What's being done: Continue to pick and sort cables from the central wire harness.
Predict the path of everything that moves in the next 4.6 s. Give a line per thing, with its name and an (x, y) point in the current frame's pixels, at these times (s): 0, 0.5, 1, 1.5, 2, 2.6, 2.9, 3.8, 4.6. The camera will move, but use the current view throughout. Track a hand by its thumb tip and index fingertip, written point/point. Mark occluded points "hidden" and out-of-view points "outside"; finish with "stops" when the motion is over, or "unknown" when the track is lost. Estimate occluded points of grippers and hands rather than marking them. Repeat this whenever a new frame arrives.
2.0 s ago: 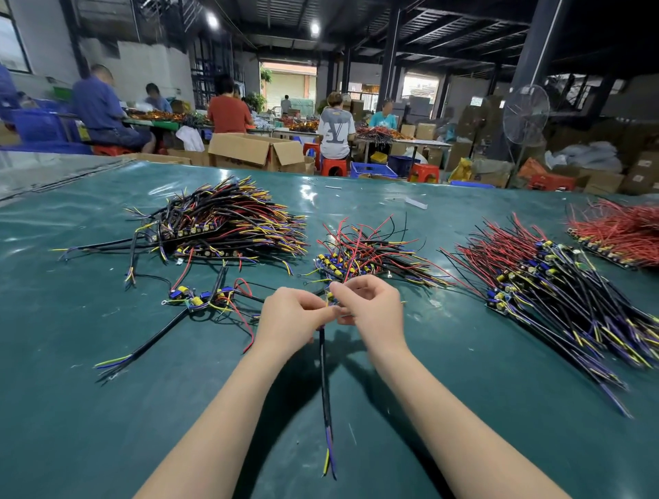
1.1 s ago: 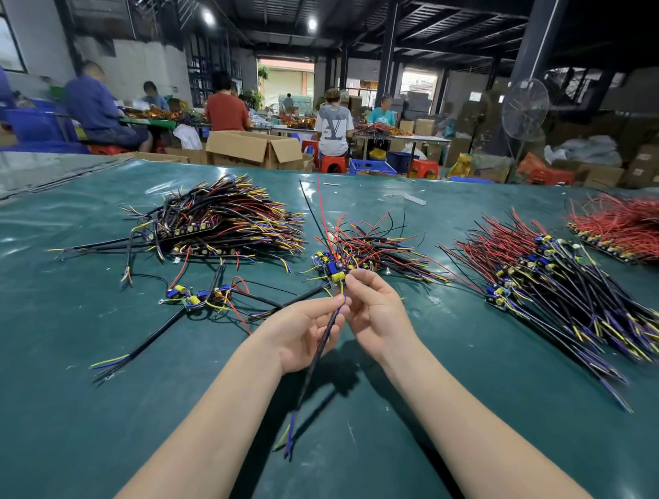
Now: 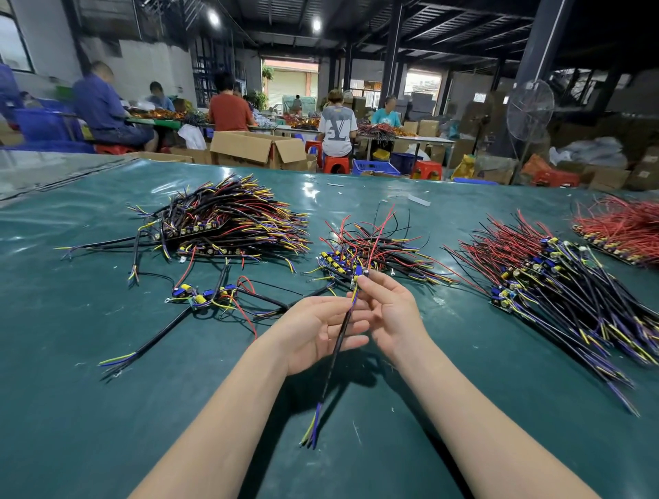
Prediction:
black cable with blue-yellow module and red lead: (357, 278) (363, 292) (380, 274) (509, 289) hidden hidden hidden hidden hidden
black cable with blue-yellow module and curled red lead: (224, 294) (224, 294) (224, 294) (224, 294) (224, 294) (258, 303) (274, 307) (333, 302) (333, 300)
black cable with blue-yellow module and red lead: (203, 297) (203, 297) (203, 297) (203, 297) (203, 297) (246, 301) (266, 302) (308, 296) (319, 292)
left hand: (357, 306)/(373, 306) (359, 323)/(368, 317) (381, 312)/(390, 324) (379, 308)/(388, 320) (334, 305)/(344, 303) (271, 297)/(278, 271) (278, 306)/(260, 299) (332, 295)/(329, 297) (316, 281)/(324, 292)
right hand: (353, 280)/(365, 274) (351, 277)/(370, 291) (366, 266)/(374, 262) (513, 264)/(502, 258) (367, 293)/(361, 284) (337, 303)/(335, 292) (338, 305)/(336, 298) (333, 300)/(332, 296) (333, 294)/(328, 293)

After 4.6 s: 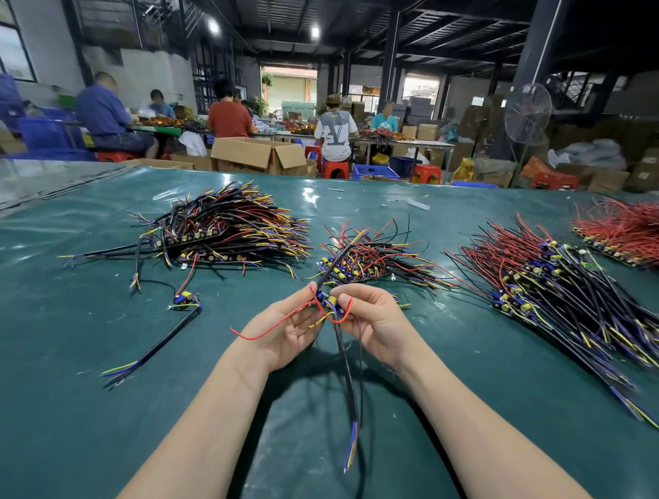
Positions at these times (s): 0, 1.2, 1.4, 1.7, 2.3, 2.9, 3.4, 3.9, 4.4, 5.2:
black cable with blue-yellow module and curled red lead: (334, 306) (350, 301) (339, 308) (343, 307) (344, 302) (340, 310) (329, 308) (330, 317) (320, 323) (310, 326)
black cable with blue-yellow module and red lead: (319, 297) (257, 299) stops
left hand: (316, 287)/(325, 297) (329, 298)/(340, 293) (330, 293)/(332, 304) (342, 303)/(338, 310) (342, 319)/(349, 315) (332, 299)/(338, 303) (320, 312)/(327, 300) (339, 319)/(337, 311) (329, 312)/(340, 317) (324, 312)/(330, 319)
right hand: (333, 299)/(329, 298) (347, 305)/(339, 294) (338, 311)/(332, 301) (342, 299)/(340, 295) (351, 292)/(353, 291) (351, 302)/(351, 299) (333, 305)/(333, 302) (340, 302)/(341, 297) (336, 299)/(337, 298) (356, 285)/(351, 290)

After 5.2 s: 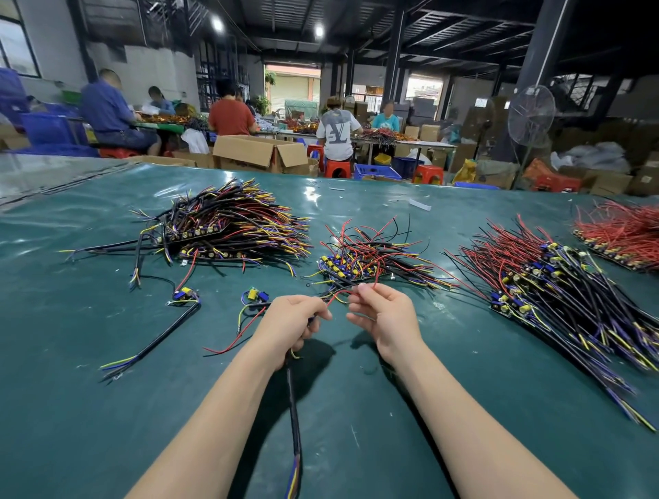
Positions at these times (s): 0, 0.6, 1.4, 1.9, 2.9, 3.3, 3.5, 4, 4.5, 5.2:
black cable with blue-yellow module and curled red lead: (308, 324) (306, 326) (311, 321) (323, 317) (311, 336) (316, 337) (317, 338) (305, 326) (307, 331) (311, 335)
left hand: (323, 310)/(329, 318) (326, 316)/(332, 329) (328, 303)/(336, 312) (338, 322)/(346, 322) (325, 330)/(330, 327) (334, 325)/(341, 335) (333, 327)/(338, 336) (326, 302)/(324, 310) (331, 319)/(333, 326) (340, 326)/(339, 329)
right hand: (355, 284)/(350, 289) (377, 279)/(376, 282) (336, 285)/(332, 302) (335, 296)/(336, 308) (376, 285)/(382, 289) (378, 280)/(383, 283) (378, 279)/(383, 281) (320, 299)/(317, 302) (334, 305)/(338, 300) (367, 293)/(367, 291)

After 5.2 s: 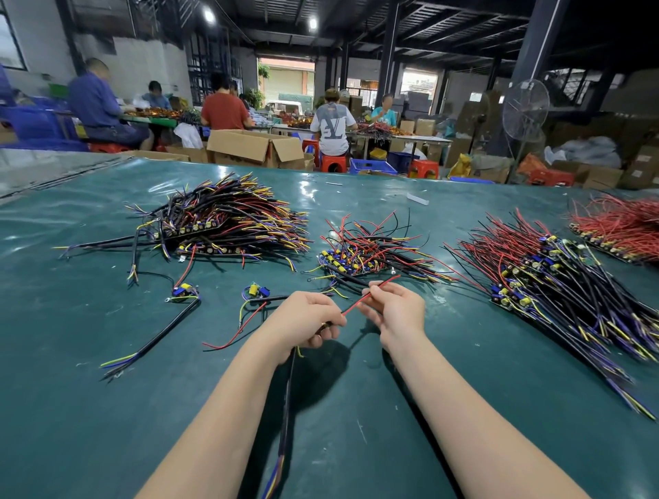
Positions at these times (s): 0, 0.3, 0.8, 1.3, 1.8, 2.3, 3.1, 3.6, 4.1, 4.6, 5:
black cable with blue-yellow module and curled red lead: (314, 329) (319, 332) (311, 335) (300, 329) (296, 329) (293, 330) (286, 336) (289, 340) (287, 341) (304, 341) (289, 339)
left hand: (344, 321)/(343, 323) (342, 329)/(342, 333) (326, 327)/(343, 333) (340, 300)/(350, 310) (333, 298)/(339, 305) (327, 303)/(334, 314) (331, 302)/(329, 310) (336, 306)/(336, 316) (325, 296)/(326, 302) (337, 299)/(342, 300) (331, 302)/(336, 306)
right hand: (369, 287)/(369, 285) (383, 278)/(384, 278) (395, 275)/(393, 276) (388, 269)/(384, 274) (347, 283)/(341, 289) (341, 293)/(338, 293) (341, 295)/(345, 293) (362, 277)/(365, 282) (344, 276)/(347, 278) (337, 284)/(332, 286) (331, 303)/(334, 303)

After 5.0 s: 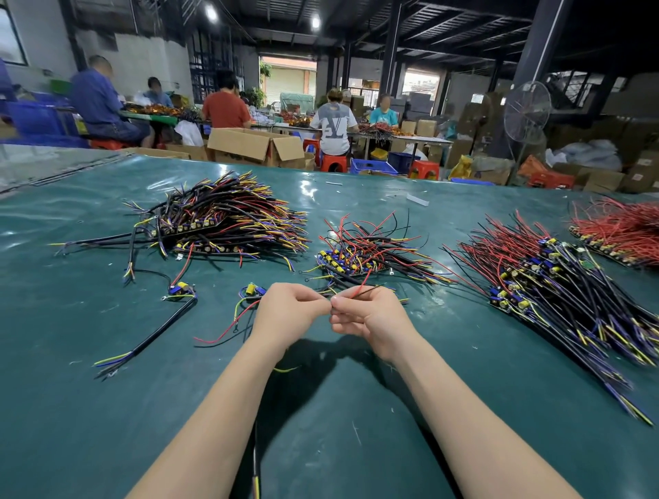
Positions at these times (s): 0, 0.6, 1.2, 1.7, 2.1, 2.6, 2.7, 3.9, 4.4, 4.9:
black cable with blue-yellow module and curled red lead: (285, 340) (291, 334) (279, 342) (275, 341) (286, 347) (292, 347) (296, 347) (325, 337) (301, 328) (309, 322)
left hand: (328, 303)/(333, 307) (328, 290)/(325, 303) (326, 306)/(320, 311) (327, 292)/(319, 305) (332, 300)/(327, 307) (339, 299)/(336, 303) (341, 298)/(340, 303) (342, 329)/(350, 327) (320, 313)/(323, 322) (329, 302)/(334, 310)
right hand: (328, 303)/(331, 304) (337, 278)/(349, 272) (358, 279)/(362, 279) (361, 268)/(357, 274) (368, 273)/(362, 279) (346, 286)/(354, 286) (353, 283)/(364, 285) (409, 266)/(406, 269) (389, 262)/(385, 265) (325, 295)/(322, 300)

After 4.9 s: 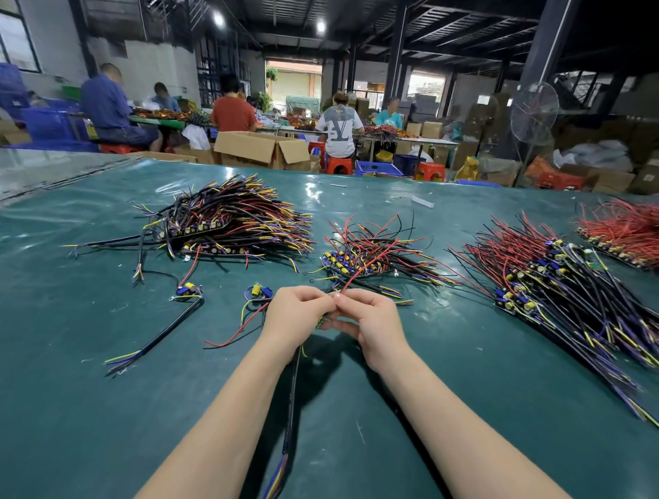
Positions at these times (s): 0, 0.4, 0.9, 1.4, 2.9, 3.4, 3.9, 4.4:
left hand: (334, 303)/(339, 311) (338, 306)/(346, 315) (337, 311)/(347, 317) (343, 313)/(351, 320) (348, 312)/(336, 329) (343, 313)/(333, 328) (345, 311)/(354, 316) (337, 308)/(344, 319)
right hand: (330, 296)/(327, 301) (336, 296)/(334, 298) (341, 296)/(344, 289) (359, 292)/(362, 291) (384, 276)/(386, 278) (399, 276)/(394, 278) (388, 274)/(386, 275) (338, 303)/(339, 300)

